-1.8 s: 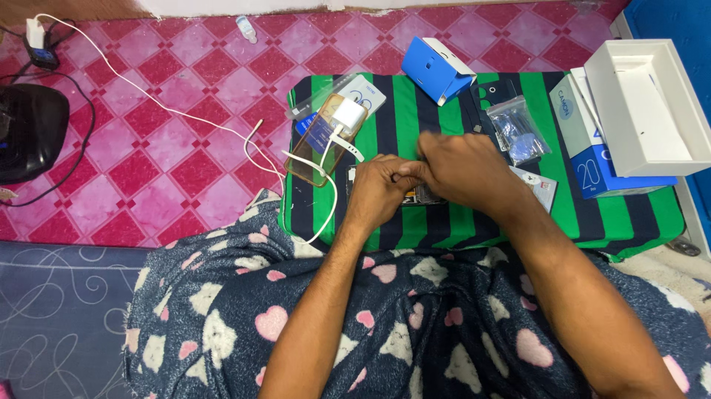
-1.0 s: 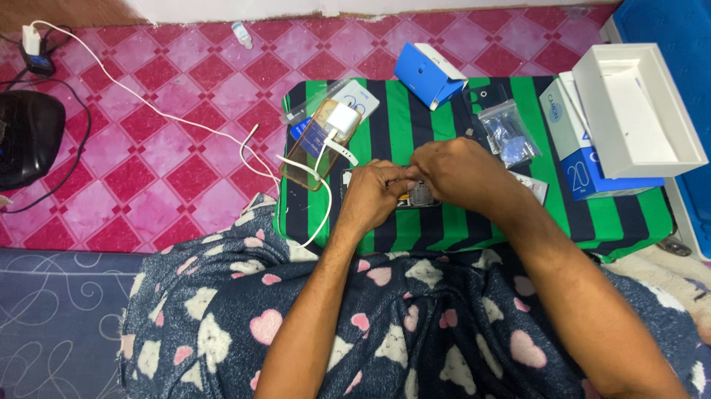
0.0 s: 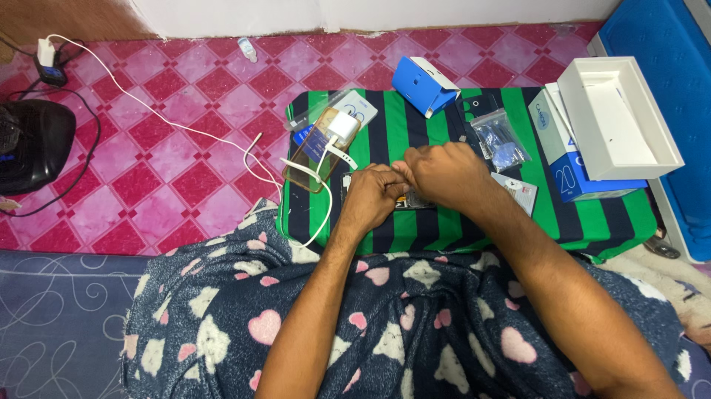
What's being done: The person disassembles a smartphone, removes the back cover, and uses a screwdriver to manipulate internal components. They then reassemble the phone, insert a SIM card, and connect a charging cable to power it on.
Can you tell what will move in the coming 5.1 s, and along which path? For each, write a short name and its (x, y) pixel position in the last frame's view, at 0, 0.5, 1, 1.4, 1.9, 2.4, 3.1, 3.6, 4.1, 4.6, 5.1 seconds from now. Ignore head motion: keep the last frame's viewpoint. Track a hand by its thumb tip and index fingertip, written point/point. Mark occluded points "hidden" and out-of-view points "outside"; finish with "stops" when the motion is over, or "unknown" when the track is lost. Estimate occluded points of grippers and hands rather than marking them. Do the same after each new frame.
smartphone: (404, 197) (398, 190) (402, 197) (413, 179) (434, 160) (431, 152) (431, 150) (404, 145) (371, 134) (392, 136) (407, 140)
small screwdriver: hidden (470, 160) (439, 178) hidden hidden hidden hidden hidden (442, 180) (442, 180) hidden
white phone battery: (517, 193) (517, 193) (517, 193) (517, 193) (517, 193) (517, 193) (517, 193) (517, 193) (506, 193) (505, 195) (472, 162)
left hand: (407, 188)/(406, 183) (402, 205)/(389, 154) (395, 232)/(389, 176) (402, 172)/(401, 161) (418, 157)/(418, 141) (414, 148)/(413, 131) (420, 164)/(425, 149) (390, 165)/(396, 149) (364, 143)/(367, 127) (385, 146)/(387, 128) (398, 151)/(403, 135)
right hand: (397, 167)/(423, 168) (461, 159)/(473, 160) (447, 185)/(460, 181) (462, 167)/(462, 159) (465, 145)/(455, 145) (463, 135)/(448, 134) (457, 159)/(449, 155) (422, 176)/(424, 194) (504, 211)/(512, 174) (504, 197)/(507, 187) (484, 168)/(480, 156)

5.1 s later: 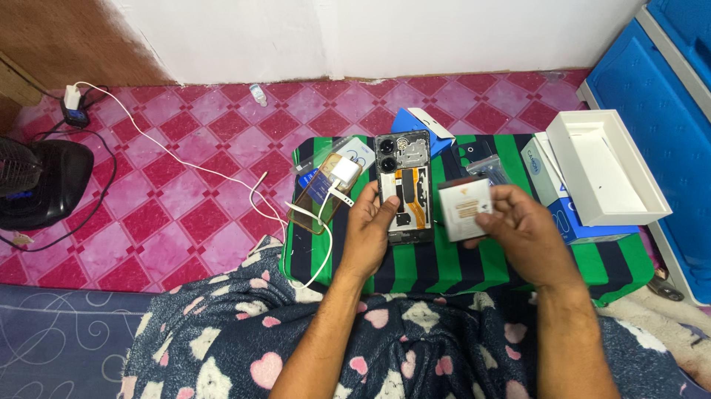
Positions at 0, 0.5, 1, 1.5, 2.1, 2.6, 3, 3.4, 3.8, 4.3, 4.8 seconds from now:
smartphone: (404, 187) (412, 180) (416, 195) (409, 199) (417, 204) (426, 210) (427, 211) (427, 216) (432, 219) stops
white phone battery: (467, 209) (435, 206) (422, 215) (413, 216) (420, 222) (426, 228) (425, 232) (427, 233) (432, 235) stops
left hand: (396, 197)/(401, 182) (398, 194)/(411, 185) (413, 204)/(414, 186) (402, 198)/(407, 185) (411, 205)/(415, 193) (420, 210)/(421, 194) (422, 215)/(421, 198) (419, 211)/(417, 196) (424, 216)/(423, 203) stops
right hand: (479, 215)/(475, 202) (450, 218)/(452, 205) (424, 226)/(438, 201) (439, 241)/(436, 202) (440, 215)/(443, 199) (442, 207)/(447, 191) (434, 213)/(440, 194) (445, 204)/(453, 194) (451, 208)/(445, 202) (457, 207)/(444, 201) (453, 209)/(440, 199)

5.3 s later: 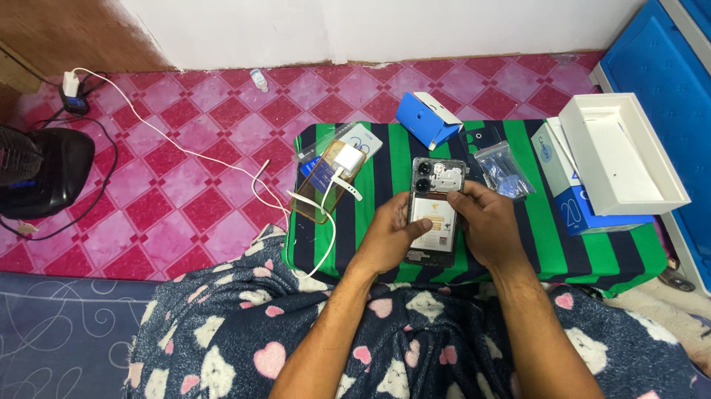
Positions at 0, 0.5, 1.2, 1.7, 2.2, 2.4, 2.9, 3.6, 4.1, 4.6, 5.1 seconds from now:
smartphone: (434, 211) (425, 213) (392, 214) (389, 216) (391, 216) stops
white phone battery: (432, 224) (422, 227) (393, 227) (391, 228) (394, 227) (393, 228) (395, 228) (397, 227) (398, 225) hidden hidden
clear plastic bag of blue tools: (503, 171) (503, 171) (497, 168) (519, 168) stops
dark blue phone back cover: (483, 140) (483, 140) (483, 140) (483, 140) (483, 140) (483, 140) (483, 163) (487, 164) (480, 159) (385, 217) (387, 216)
left hand: (433, 222)/(433, 197) (425, 218)/(426, 198) (400, 195)/(401, 191) (396, 193)/(396, 189) (397, 194)/(398, 190) (398, 194)/(399, 190) (397, 194)/(397, 185) (399, 195)/(401, 189) (395, 187)/(399, 191) stops
right hand: (453, 194)/(442, 189) (444, 200)/(435, 201) (507, 176)/(525, 168) (509, 191)/(536, 184) (479, 197)/(509, 181) (477, 197)/(502, 181) (475, 198)/(519, 180) (473, 203)/(524, 185) (498, 189)/(494, 197) (417, 230)/(428, 244) (412, 225)/(432, 243)

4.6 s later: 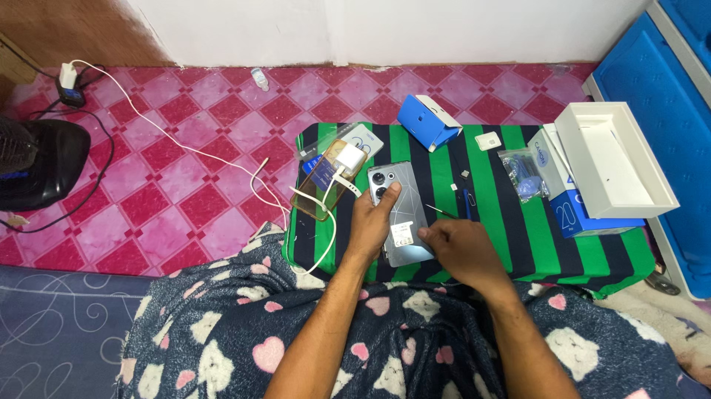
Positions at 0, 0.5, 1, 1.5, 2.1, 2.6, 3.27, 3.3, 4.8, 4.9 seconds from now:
smartphone: (398, 215) (400, 214) (399, 213) (399, 212) (411, 218) (417, 200) (405, 198) (404, 197) (409, 187) (409, 187)
dark blue phone back cover: (399, 214) (400, 213) (399, 213) (399, 212) (412, 218) (417, 200) (405, 198) (404, 197) (409, 187) (409, 187)
white SIM card: (453, 186) (453, 186) (453, 186) (453, 186) (453, 186) (453, 186) hidden hidden (437, 202) (437, 202)
small SIM tray: (464, 174) (464, 174) (464, 174) (464, 174) (464, 174) (464, 174) (464, 174) (464, 174) (432, 204) (431, 204)
left hand: (396, 185)/(402, 188) (398, 187)/(402, 192) (396, 181)/(400, 192) (396, 182)/(402, 191) (412, 193)/(406, 205) (405, 207)/(405, 207) (385, 199)/(382, 191) (382, 197)/(379, 193) (426, 204)/(431, 207) (425, 206)/(431, 207)
right hand: (420, 231)/(430, 245) (416, 226)/(434, 245) (400, 272)/(428, 223) (394, 274)/(419, 210) (432, 216)/(430, 213) (462, 192)/(460, 190) (470, 183)/(473, 181) (475, 181)/(479, 178) (453, 216)/(446, 203) (450, 217)/(442, 203)

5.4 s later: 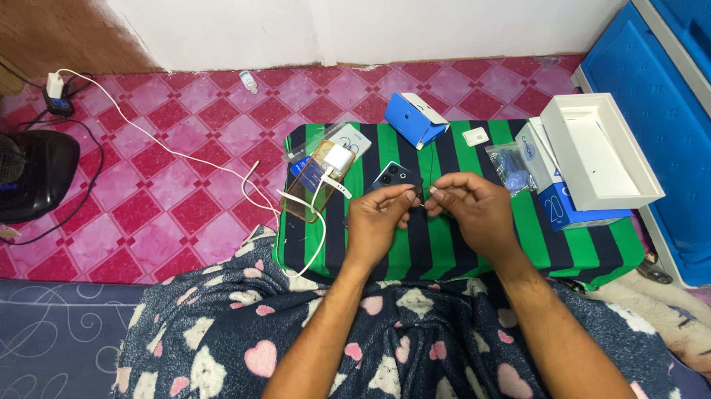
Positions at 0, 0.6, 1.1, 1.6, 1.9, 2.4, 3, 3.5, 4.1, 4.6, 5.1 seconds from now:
smartphone: (389, 185) (389, 185) (389, 185) (389, 185) (389, 185) (389, 185) (389, 185) (389, 185) (389, 185) (382, 203) (391, 203)
dark blue phone back cover: (389, 185) (389, 185) (389, 185) (389, 185) (389, 185) (389, 185) (389, 185) (389, 185) (389, 185) (382, 203) (391, 203)
white SIM card: (432, 190) (430, 190) (428, 191) (428, 191) (428, 193) (423, 196) (422, 201) (422, 206) (367, 186) hidden hidden
small SIM tray: (418, 191) (419, 191) (420, 192) (421, 192) (421, 194) (421, 197) (421, 202) (422, 206) (369, 187) hidden hidden
left hand: (410, 196)/(414, 187) (408, 193)/(416, 191) (410, 194)/(419, 191) (409, 194)/(420, 192) (411, 195)/(420, 196) (409, 194)/(418, 199) (409, 196)/(417, 206) (412, 204)/(419, 207) (366, 187)/(370, 187) (369, 195)/(362, 196) (371, 198)/(364, 194)
right hand: (439, 192)/(436, 185) (437, 191)/(432, 184) (439, 190)/(435, 182) (437, 190)/(435, 183) (434, 195)/(430, 186) (436, 196)/(434, 190) (433, 205)/(428, 200) (429, 209)/(427, 198) (413, 218)/(414, 204) (410, 212)/(399, 221) (405, 209)/(404, 217)

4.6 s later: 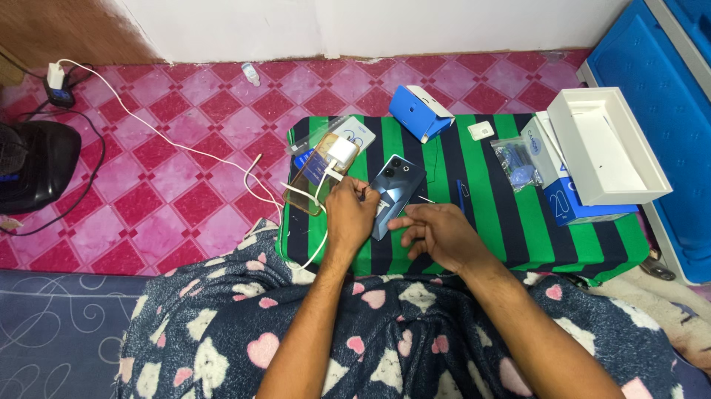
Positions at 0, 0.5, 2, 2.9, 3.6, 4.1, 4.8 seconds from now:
smartphone: (390, 194) (398, 194) (444, 198) (462, 207) (456, 199) (453, 199) (436, 197)
small SIM tray: hidden hidden (395, 179) (407, 197) (406, 183) (394, 192) (388, 198)
left hand: (372, 190)/(365, 191) (374, 193)/(367, 189) (394, 185)/(391, 176) (401, 206)/(407, 197) (400, 193)/(405, 176) (386, 196)/(390, 185) (382, 194)/(385, 189)
right hand: (413, 207)/(402, 216) (408, 205)/(406, 213) (416, 216)/(416, 177) (420, 236)/(429, 180) (413, 219)/(443, 155) (407, 225)/(441, 156) (396, 228)/(425, 164)

